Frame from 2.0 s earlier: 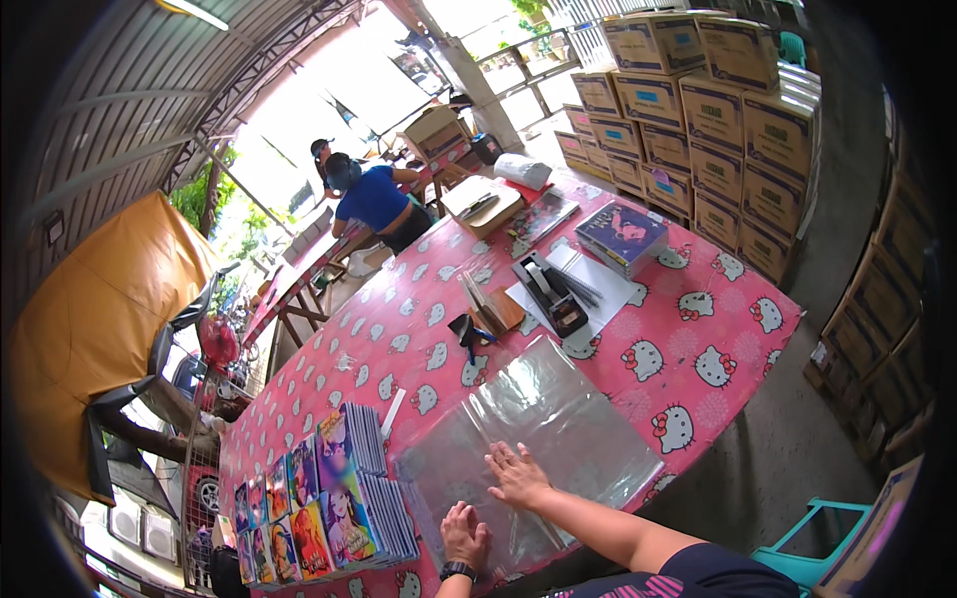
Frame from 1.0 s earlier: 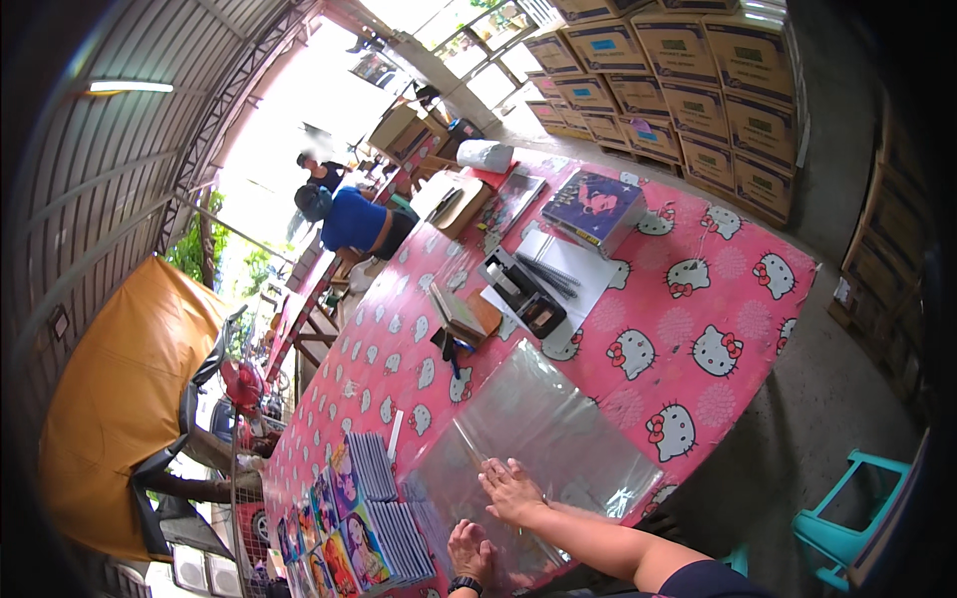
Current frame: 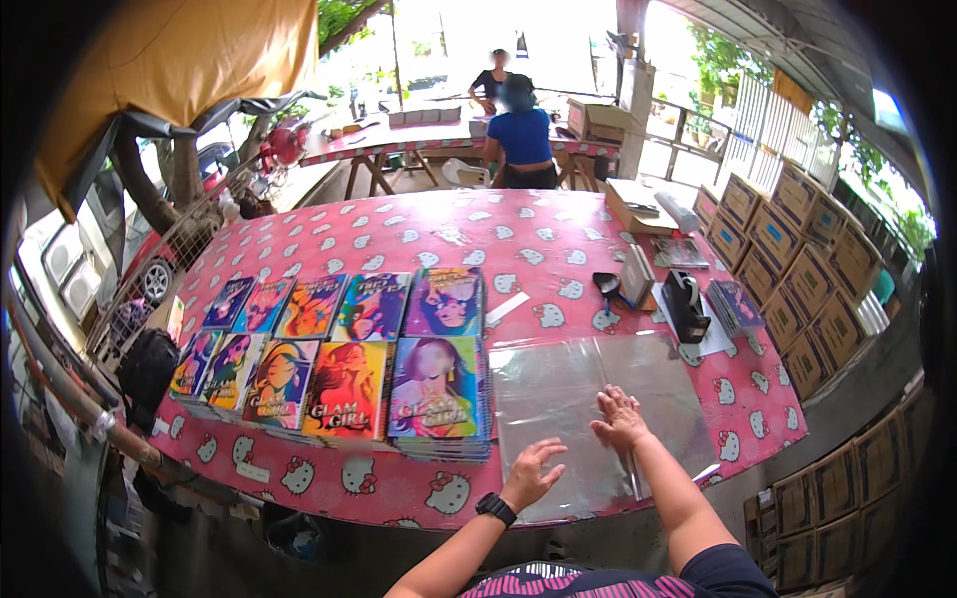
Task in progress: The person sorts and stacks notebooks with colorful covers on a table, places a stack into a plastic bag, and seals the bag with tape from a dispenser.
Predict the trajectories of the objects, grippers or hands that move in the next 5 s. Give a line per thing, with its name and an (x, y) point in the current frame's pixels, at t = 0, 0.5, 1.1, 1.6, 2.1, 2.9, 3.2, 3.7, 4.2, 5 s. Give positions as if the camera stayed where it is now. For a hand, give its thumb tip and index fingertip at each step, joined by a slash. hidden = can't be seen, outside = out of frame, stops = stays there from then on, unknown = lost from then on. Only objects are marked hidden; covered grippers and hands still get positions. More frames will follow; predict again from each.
green and purple notebook: (434, 387) (434, 387) (434, 387) (434, 387) (419, 431) (349, 503) (306, 496) hidden hidden hidden
violet notebook: (444, 302) (444, 302) (444, 302) (444, 302) (444, 302) (428, 305) (311, 489) (322, 498) hidden hidden
red and orange notebook: (345, 389) (345, 389) (345, 389) (345, 389) (345, 389) (345, 389) (345, 389) (335, 400) (316, 499) (302, 495)
red and orange notebook: hidden hidden hidden hidden hidden hidden hidden hidden (340, 458) (337, 421)
left hand: (562, 467)/(562, 446) (352, 459)/(359, 459) (350, 465)/(348, 465) (353, 465)/(351, 464) (364, 479)/(388, 481) (323, 505)/(342, 501) (285, 480)/(321, 481) (295, 490)/(308, 487) (305, 508)/(307, 490) (286, 494)/(291, 481)
right hand: (592, 425)/(602, 393) (555, 429)/(570, 405) (558, 429)/(571, 405) (558, 423)/(569, 397) (426, 483)/(411, 458) (444, 303)/(446, 302) (324, 543)/(320, 532) (340, 446)/(331, 427) (351, 428)/(348, 401) (380, 326)/(382, 320)

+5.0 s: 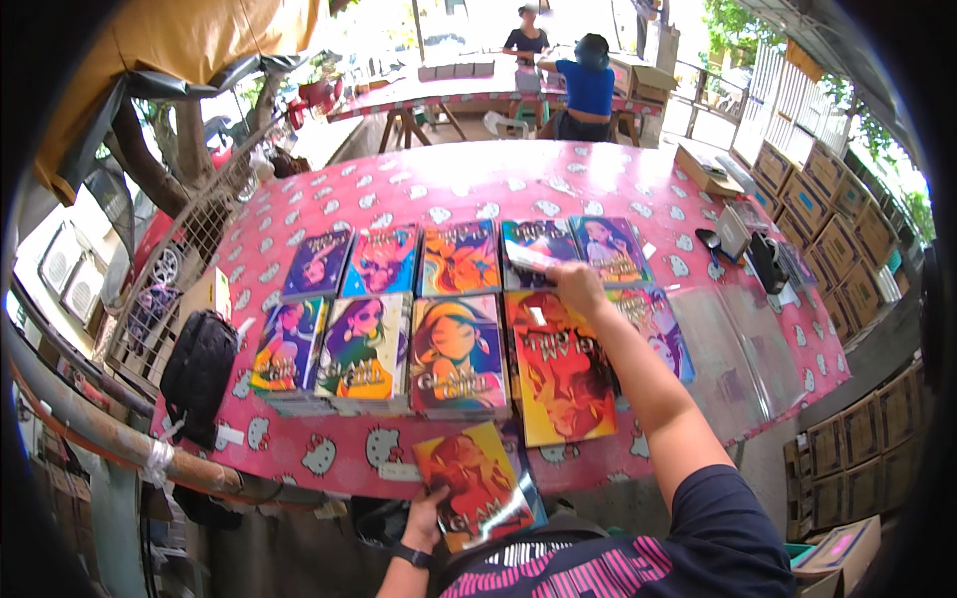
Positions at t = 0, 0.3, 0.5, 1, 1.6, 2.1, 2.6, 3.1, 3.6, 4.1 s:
red and orange notebook: (565, 386) (565, 386) (560, 382) (565, 334) stops
teal and navy notebook: (538, 254) (468, 469) (464, 488) (445, 496) hidden hidden hidden hidden hidden hidden
headband girl notebook: (459, 353) (459, 353) (459, 353) (446, 394) (432, 486) (413, 485) (417, 484) (430, 484) (433, 480) (396, 493)
headband girl notebook: hidden hidden hidden hidden (476, 445) (476, 445) (476, 445) (466, 375) (440, 351) (440, 351)
orange notebook: (461, 257) (461, 257) (461, 257) (461, 257) (455, 250) (445, 313) (429, 315) (429, 315) (484, 280) (386, 475)
left hand: (449, 487)/(447, 470) (399, 473)/(442, 467) (435, 485)/(436, 483) (398, 476)/(414, 471) (402, 489)/(401, 470) (397, 479)/(400, 465) (401, 481)/(400, 468) (403, 480)/(400, 465) (402, 479)/(399, 467) (369, 470)/(400, 466)
right hand: (556, 276)/(555, 270) (503, 485)/(492, 469) (528, 387)/(532, 355) (470, 451)/(454, 429) (486, 267)/(484, 263) (448, 362)/(455, 341) (512, 399)/(531, 390) (510, 357)/(515, 352) (524, 259)/(551, 257) (468, 408)/(480, 377)

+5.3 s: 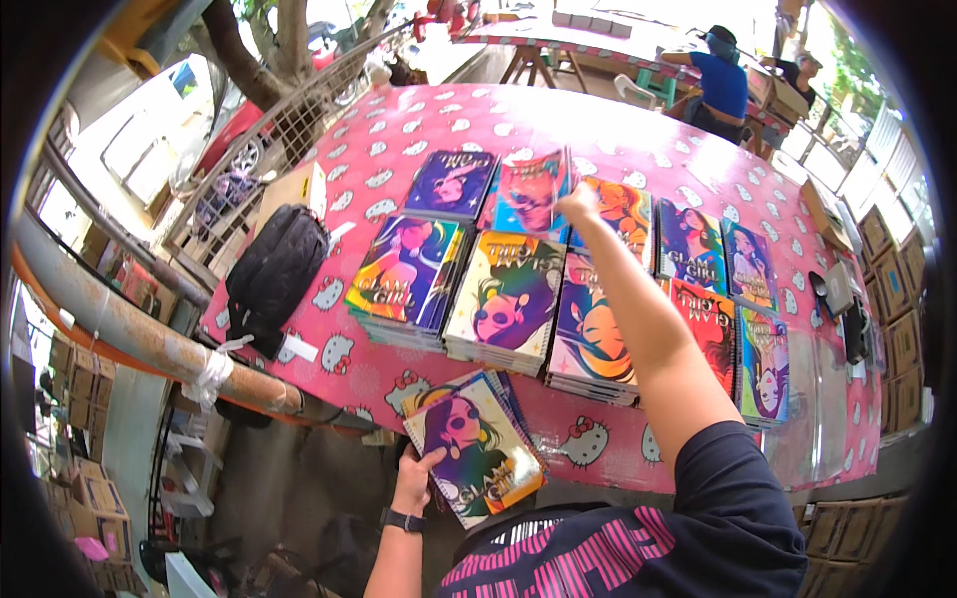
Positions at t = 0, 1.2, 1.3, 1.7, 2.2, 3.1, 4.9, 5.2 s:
clear plastic bags: (815, 407) (815, 407) (815, 407) (815, 407) (815, 407) (815, 407) (782, 407) (781, 409)
pink and blue notebook: (534, 194) (490, 488) hidden hidden hidden hidden hidden hidden
rainbow notebook: (405, 271) (446, 428) (471, 456) (469, 446) hidden hidden hidden hidden
dark purple notebook: (450, 184) (450, 184) (450, 184) (435, 182) (479, 448) hidden hidden hidden
stack of spiral notebooks: hidden hidden hidden hidden hidden (552, 407) (863, 356) (862, 354)
left hand: (439, 452)/(432, 436) (375, 453)/(423, 430) (410, 458)/(425, 437) (440, 451)/(423, 437) (451, 451)/(440, 434) (531, 438)/(497, 377) (867, 365)/(869, 340) (866, 364)/(868, 341)
right hand: (537, 205)/(559, 196) (504, 446)/(476, 445) (491, 429)/(458, 419) (455, 204)/(448, 202) (512, 430)/(528, 390) (572, 441)/(606, 374) (819, 437)/(828, 434) (820, 445)/(826, 441)

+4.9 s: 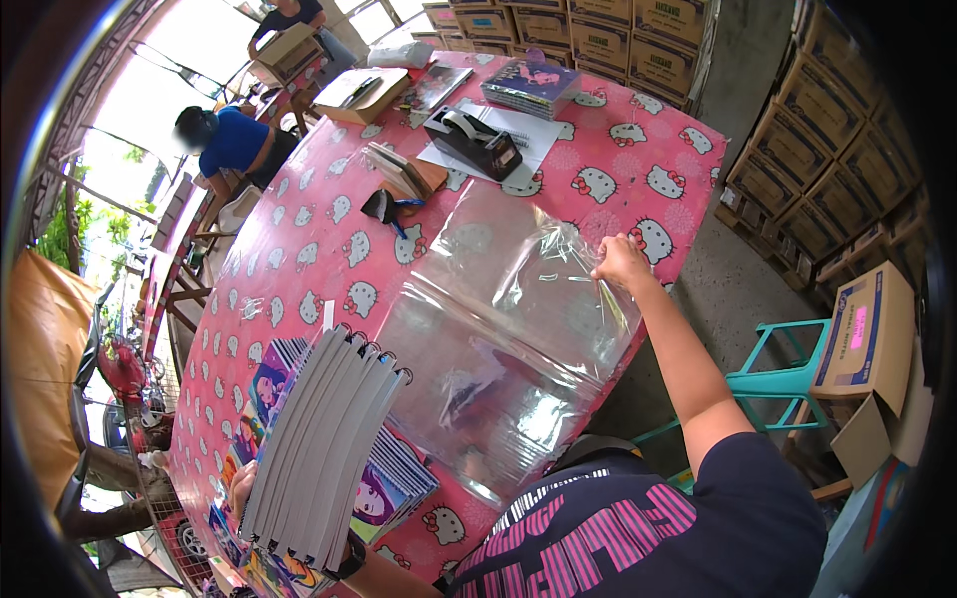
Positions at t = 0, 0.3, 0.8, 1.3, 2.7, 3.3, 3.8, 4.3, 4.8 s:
clear plastic bags: (501, 344) (511, 333) (597, 249) stops
stack of spiral notebooks: (317, 446) (320, 436) (336, 430) (437, 406) (390, 295) (371, 321) stops
green and purple notebook: (343, 478) (343, 478) (343, 478) (343, 478) (343, 478) (351, 468) (431, 581) (416, 591) hidden
violet notebook: (281, 400) (281, 400) (281, 400) (281, 400) (281, 400) (281, 400) (281, 400) (276, 535) (405, 589)
left hand: (310, 486)/(269, 484) (311, 479)/(273, 478) (313, 451)/(278, 452) (411, 443)/(415, 440) (361, 310)/(348, 328) (345, 593)/(376, 574) (414, 581)/(412, 567) outside/(381, 579) (396, 594)/(395, 581)
right hand: (597, 274)/(605, 252) (613, 271)/(617, 250) (676, 170)/(679, 141) (472, 323)/(444, 333) (405, 279)/(416, 245) (383, 512)/(350, 497) (315, 487)/(291, 469) (335, 550)/(319, 547) (346, 553)/(329, 548)

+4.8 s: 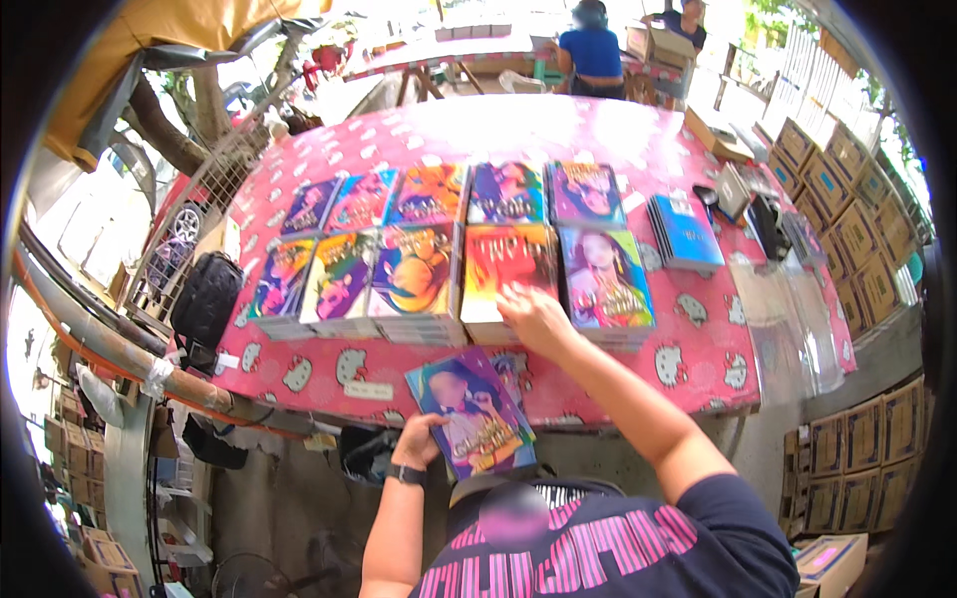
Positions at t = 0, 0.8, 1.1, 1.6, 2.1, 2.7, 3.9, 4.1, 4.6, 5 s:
red and orange notebook: (508, 275) (404, 413) (408, 409) hidden hidden hidden hidden hidden hidden hidden
headband girl notebook: (413, 271) (413, 271) (413, 271) (413, 271) (358, 398) (370, 413) hidden hidden hidden hidden
teal and navy notebook: (507, 193) (501, 194) (508, 193) (368, 410) (344, 384) hidden hidden hidden hidden hidden
yellow sunglasses girl notebook: (341, 277) (341, 277) (341, 277) (341, 277) (341, 277) (341, 277) (349, 414) (334, 419) (332, 414) hidden
pink and blue notebook: (362, 200) (362, 200) (362, 200) (362, 200) (362, 200) (362, 200) (362, 200) (355, 204) (307, 219) (324, 412)
left hand: (443, 413)/(454, 402) (372, 404)/(379, 392) (374, 396)/(384, 387) (369, 400)/(378, 385) (350, 392)/(366, 388) (353, 417)/(354, 398) (335, 412)/(337, 396) (321, 417)/(323, 405) (299, 399)/(319, 391) (308, 406)/(318, 397)
right hand: (507, 321)/(501, 301) (487, 206)/(495, 194) (498, 209)/(501, 204) (371, 393)/(361, 360) (359, 444)/(355, 435) (426, 196)/(427, 192) (367, 227)/(370, 202) (352, 242)/(361, 217) (330, 235)/(325, 234) (285, 322)/(280, 313)

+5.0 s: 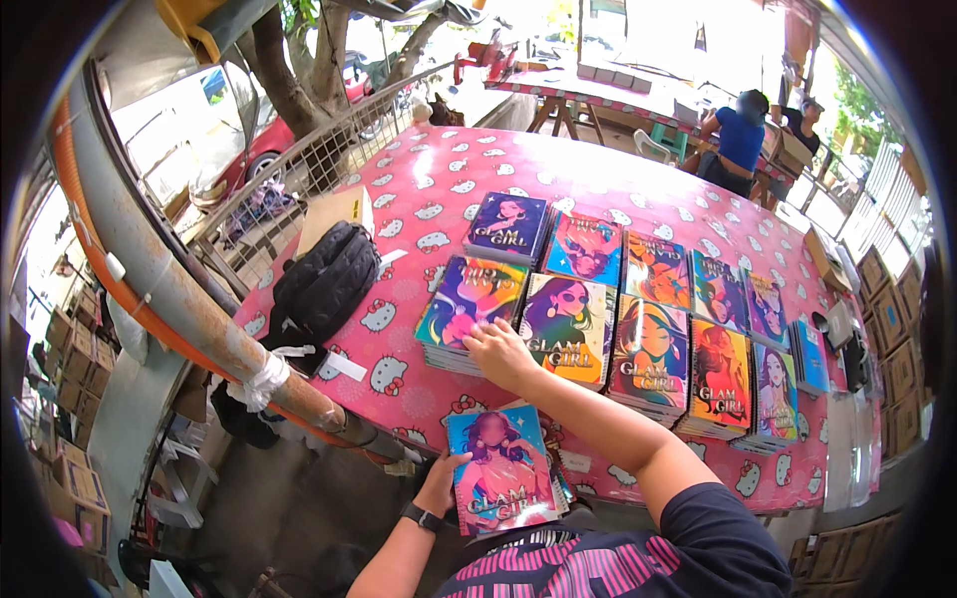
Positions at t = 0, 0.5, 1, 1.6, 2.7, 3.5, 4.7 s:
pink and blue notebook: (501, 469) (472, 409) hidden hidden hidden hidden hidden
rainbow notebook: (471, 305) (500, 479) hidden hidden hidden hidden hidden
dark purple notebook: (507, 224) (507, 223) (502, 467) (626, 511) hidden hidden hidden
green and purple notebook: (776, 393) (776, 393) (776, 393) (777, 397) (617, 490) hidden hidden
red and orange notebook: (721, 374) (721, 374) (721, 374) (721, 374) (721, 374) (608, 495) hidden
teal and navy notebook: (719, 290) (719, 290) (719, 290) (719, 290) (719, 290) (719, 290) (542, 413)
headband girl notebook: (652, 353) (652, 353) (652, 353) (652, 353) (652, 353) (652, 353) (546, 484)
left hand: (465, 453)/(472, 443) (474, 463)/(476, 452) (465, 458)/(476, 445) (611, 490)/(614, 478) (566, 468)/(580, 468) (576, 488)/(576, 460) (514, 461)/(524, 445)
right hand: (475, 354)/(469, 340) (507, 264)/(504, 242) (547, 502)/(527, 480) (762, 438)/(771, 414) (752, 375)/(748, 368) (688, 343)/(694, 325) (603, 435)/(598, 429)

